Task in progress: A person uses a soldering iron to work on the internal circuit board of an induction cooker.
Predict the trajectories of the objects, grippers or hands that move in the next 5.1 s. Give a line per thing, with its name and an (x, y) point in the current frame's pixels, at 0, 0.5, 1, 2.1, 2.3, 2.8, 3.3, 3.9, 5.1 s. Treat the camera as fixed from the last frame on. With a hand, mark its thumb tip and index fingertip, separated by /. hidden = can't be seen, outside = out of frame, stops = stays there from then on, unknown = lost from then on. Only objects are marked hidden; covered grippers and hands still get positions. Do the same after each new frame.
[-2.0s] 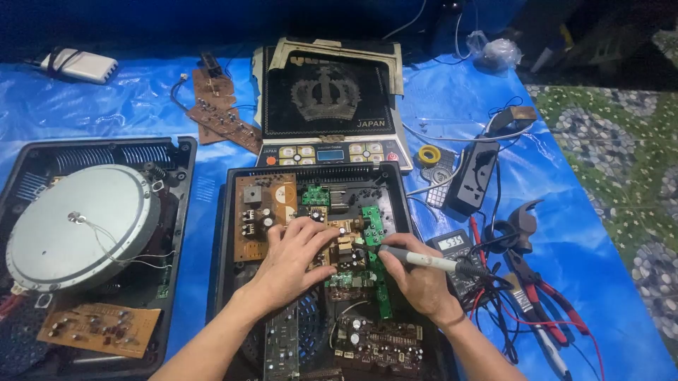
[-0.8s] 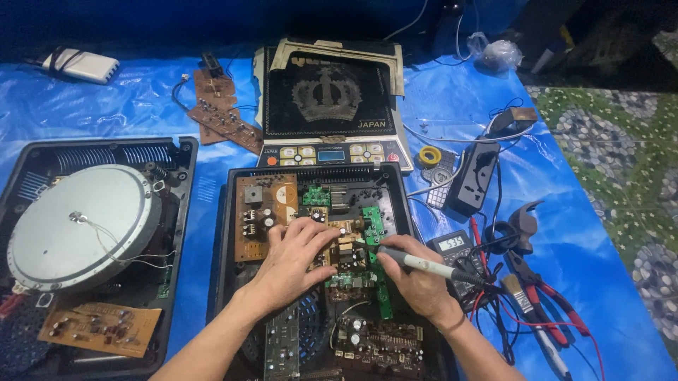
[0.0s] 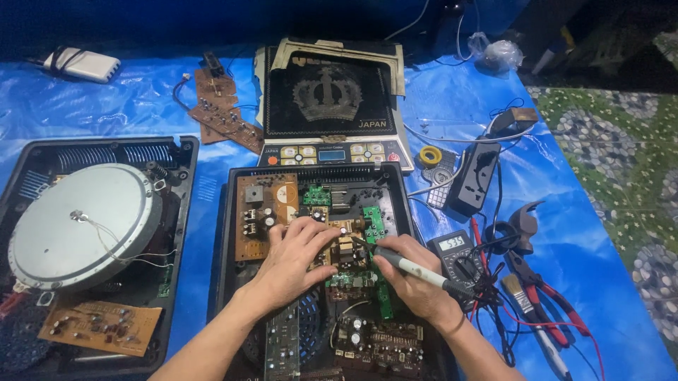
grey soldering iron: (415, 270) (413, 270) (407, 279) (432, 245) (432, 245) (434, 246) (431, 253) stops
right hand: (376, 259)/(377, 246) (376, 260)/(376, 247) (371, 265)/(373, 250) (395, 238)/(393, 232) (396, 237)/(394, 231) (398, 238)/(394, 233) (394, 247)/(393, 246) stops

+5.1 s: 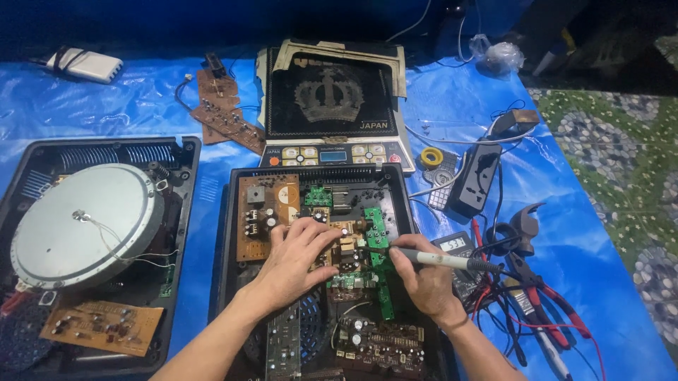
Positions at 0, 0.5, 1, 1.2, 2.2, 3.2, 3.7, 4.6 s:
grey soldering iron: (430, 258) (428, 261) (429, 262) (429, 262) (432, 254) (435, 244) stops
right hand: (392, 251)/(391, 250) (389, 253)/(389, 247) (393, 253)/(392, 251) (391, 253)/(392, 251) (396, 247)/(395, 240) (398, 239)/(396, 234) stops

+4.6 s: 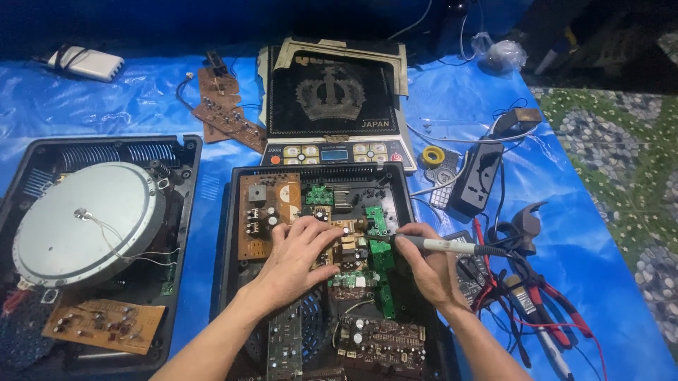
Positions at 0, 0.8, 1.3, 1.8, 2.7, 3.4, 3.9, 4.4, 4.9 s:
grey soldering iron: (436, 244) (433, 257) stops
right hand: (400, 239)/(398, 232) (396, 251)/(395, 250) (393, 252)/(392, 250) (394, 251)/(394, 248) (395, 250)/(394, 251) (395, 252)/(394, 249) stops

